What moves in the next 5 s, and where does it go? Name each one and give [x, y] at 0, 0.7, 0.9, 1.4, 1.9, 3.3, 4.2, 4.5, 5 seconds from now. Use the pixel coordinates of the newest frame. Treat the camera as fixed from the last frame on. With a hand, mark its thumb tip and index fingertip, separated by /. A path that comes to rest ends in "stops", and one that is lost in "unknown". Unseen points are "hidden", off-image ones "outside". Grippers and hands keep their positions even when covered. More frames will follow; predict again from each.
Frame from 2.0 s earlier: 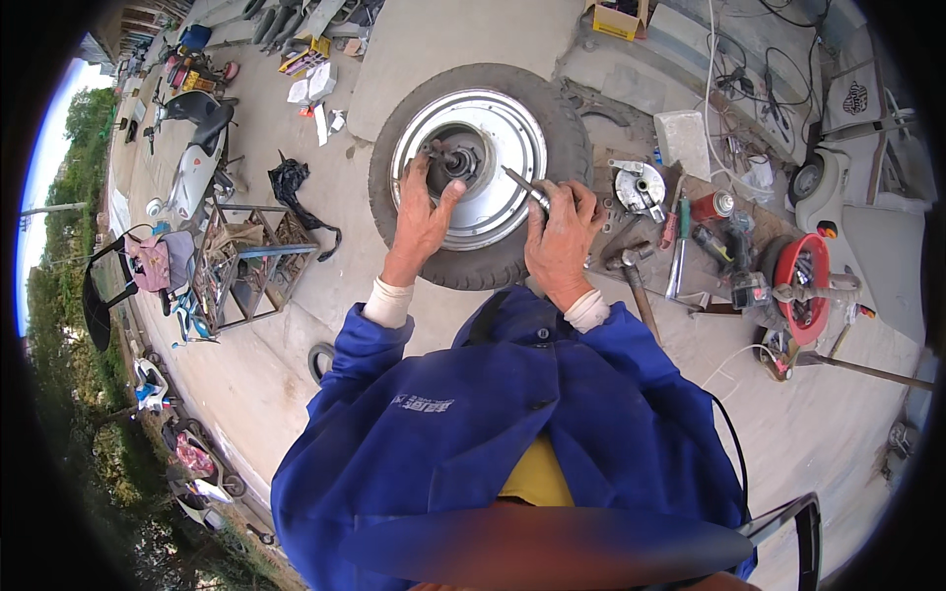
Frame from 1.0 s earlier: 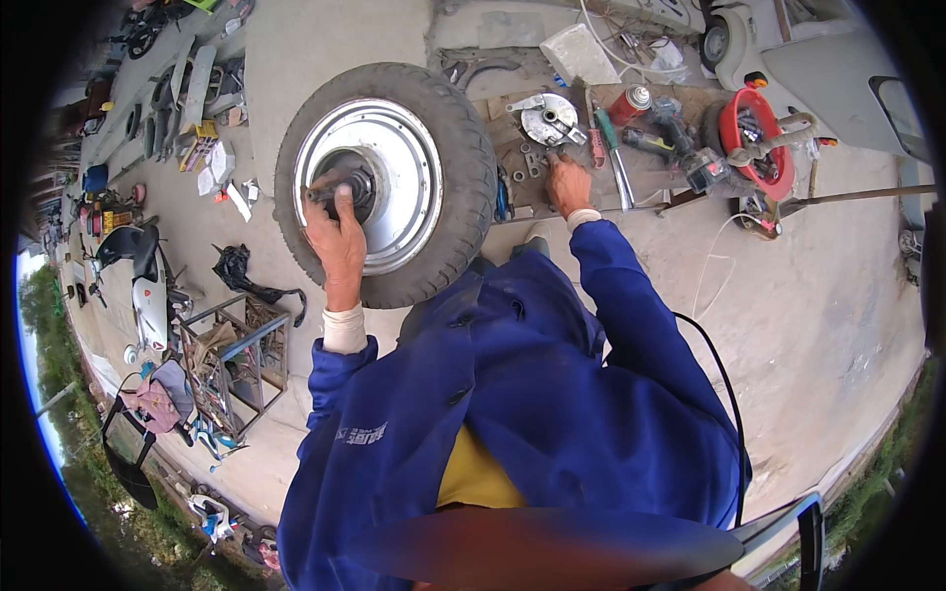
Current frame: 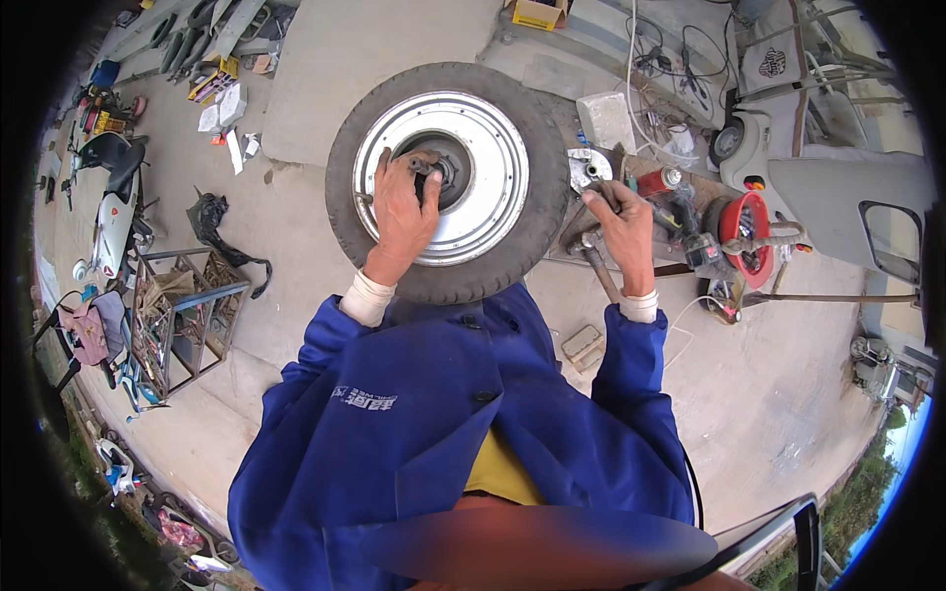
metal socket driver with hex bit: [603, 197] [536, 152] [535, 145] [546, 159] [535, 163] [525, 155] [520, 157] [512, 153] [503, 209]
left hand: [435, 173]/[432, 163] [451, 165]/[441, 153] stops
right hand: [587, 194]/[592, 198] [534, 167]/[543, 155] [534, 161]/[545, 143] [550, 169]/[547, 149] [542, 171]/[536, 153] [521, 161]/[527, 140] [535, 164]/[529, 144] [525, 166]/[521, 146] [518, 217]/[512, 199]

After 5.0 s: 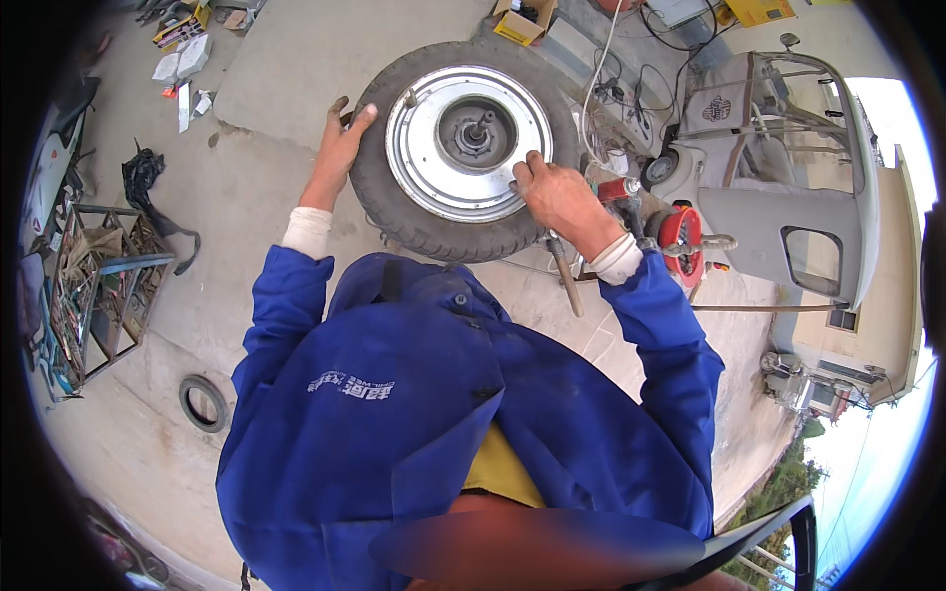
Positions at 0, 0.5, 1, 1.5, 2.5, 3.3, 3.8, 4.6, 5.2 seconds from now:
metal socket driver with hex bit: [517, 183] [511, 180] [497, 193] [497, 188] [497, 191] [476, 193] [474, 193] [420, 197] [433, 209]
left hand: [373, 108]/[346, 105] [391, 142]/[354, 125] [383, 151]/[361, 147] [386, 153]/[369, 149] [387, 176]/[355, 159] [388, 137]/[364, 122] [386, 136]/[366, 123] [443, 207]/[427, 164] [446, 211]/[440, 197]
right hand: [531, 192]/[527, 176] [522, 199]/[519, 179] [505, 201]/[511, 179] [500, 200]/[507, 183] [500, 202]/[502, 180] [478, 211]/[476, 190] [481, 207]/[478, 188] [583, 200]/[590, 197] [570, 199]/[576, 195]

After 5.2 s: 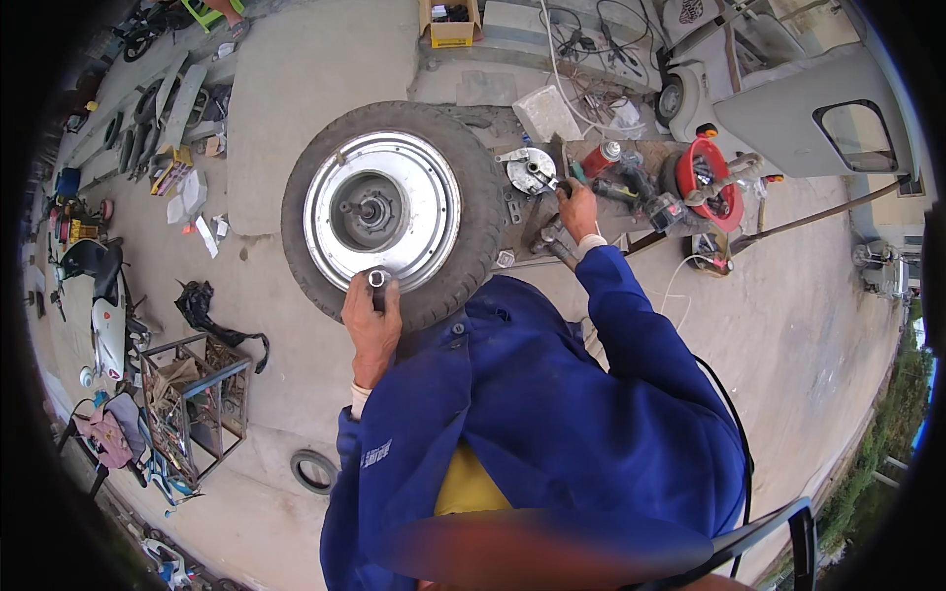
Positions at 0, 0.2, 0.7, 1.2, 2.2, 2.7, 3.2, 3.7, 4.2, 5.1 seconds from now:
metal socket driver with hex bit: [378, 288] [369, 296] [368, 299] [375, 291] [382, 277] [383, 270] [388, 271] [386, 272] [377, 279] [378, 288]
right hand: [556, 189]/[562, 182] [536, 197]/[541, 190] [529, 211]/[530, 211] [522, 209]/[525, 205] [539, 210]/[543, 204] [476, 231]/[477, 220] [452, 239]/[461, 227] [442, 244]/[455, 229] [552, 211]/[558, 205] [537, 202]/[547, 197]

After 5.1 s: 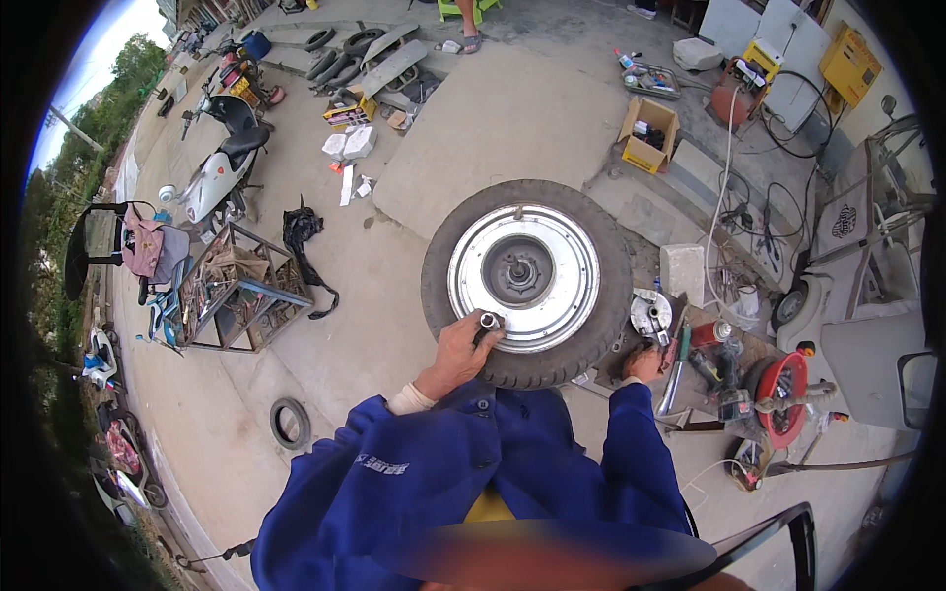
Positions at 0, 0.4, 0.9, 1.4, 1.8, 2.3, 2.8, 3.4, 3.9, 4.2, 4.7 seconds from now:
metal socket driver with hex bit: [485, 327] [494, 320] [499, 325] [504, 330] [504, 329] [481, 320] [479, 327] [432, 301] [439, 268] [453, 213] [419, 219]
left hand: [502, 331]/[496, 323] [508, 327]/[501, 318] [509, 335]/[502, 323] [512, 340]/[505, 327] [512, 338]/[504, 326] [496, 330]/[496, 318] [495, 331]/[492, 324] [448, 307]/[446, 288] [447, 276]/[441, 267] [457, 223]/[457, 211] [429, 225]/[438, 218]
right hand: [639, 342]/[649, 344] [670, 352]/[673, 348] [593, 307]/[601, 297] [589, 307]/[596, 297] [614, 312]/[624, 300] [626, 346]/[628, 341] [625, 342]/[626, 341] [649, 338]/[651, 338] [638, 274]/[638, 270] [611, 332]/[613, 332] [588, 325]/[593, 313]

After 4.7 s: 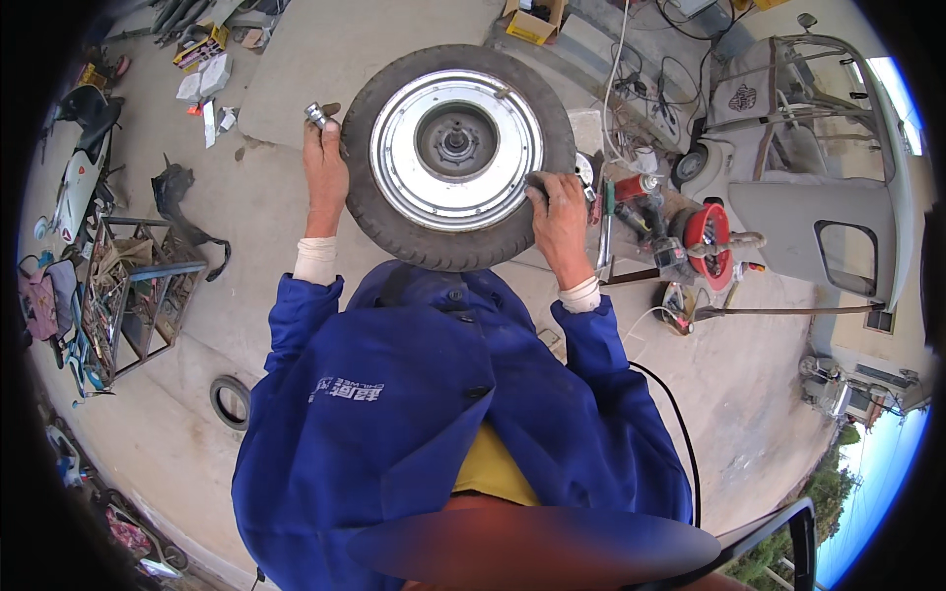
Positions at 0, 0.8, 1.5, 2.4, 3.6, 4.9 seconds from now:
metal socket driver with hex bit: [318, 117] [361, 168] [359, 168] [342, 171] [348, 170] [363, 170]
left hand: [332, 120]/[337, 111] [373, 177]/[370, 156] [373, 176]/[369, 157] [359, 176]/[354, 158] [362, 179]/[357, 165] [376, 178]/[370, 163]
right hand: [530, 190]/[534, 177] [517, 187]/[526, 182] [521, 191]/[534, 178] [558, 208]/[560, 204] [557, 202]/[561, 195] [529, 155]/[533, 144]

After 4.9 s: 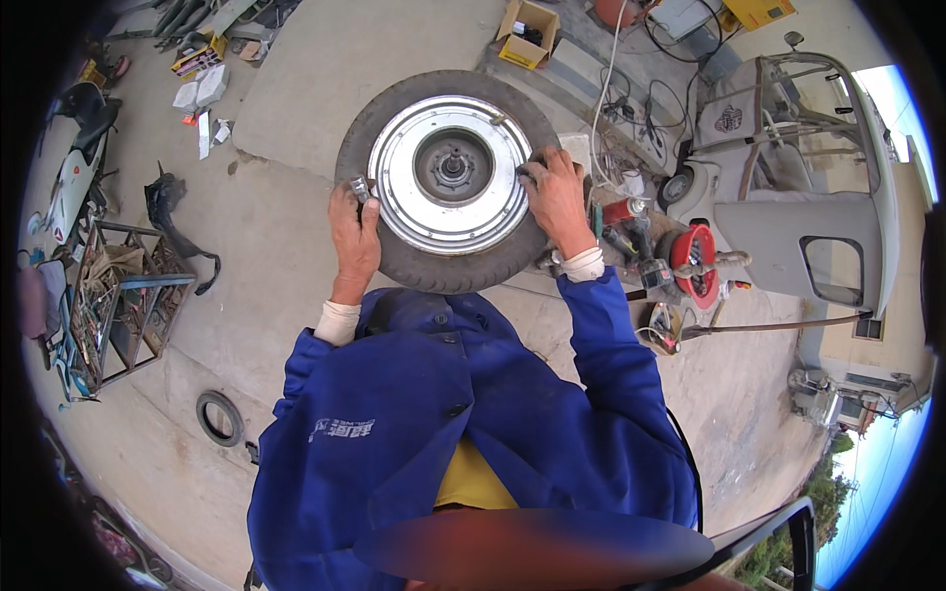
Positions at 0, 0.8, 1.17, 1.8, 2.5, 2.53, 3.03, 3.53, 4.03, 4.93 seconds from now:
metal socket driver with hex bit: [361, 191] [482, 223] [547, 168] [539, 161] [531, 166] [531, 165] [523, 143] [517, 155] [521, 155] [514, 168]
left hand: [374, 199]/[368, 184] [469, 240]/[460, 224] [472, 227]/[474, 208] [468, 228]/[471, 219] [470, 227]/[469, 219] [470, 227]/[469, 219] [470, 226]/[469, 219] [468, 228]/[468, 221] [470, 236]/[470, 227] [367, 178]/[339, 159]
right hand: [521, 180]/[525, 169] [468, 242]/[469, 199] [548, 174]/[558, 146] [541, 166]/[547, 139] [526, 173]/[530, 144] [526, 173]/[529, 143] [516, 162]/[517, 123] [512, 171]/[513, 130] [517, 163]/[520, 126] [514, 183]/[505, 147]

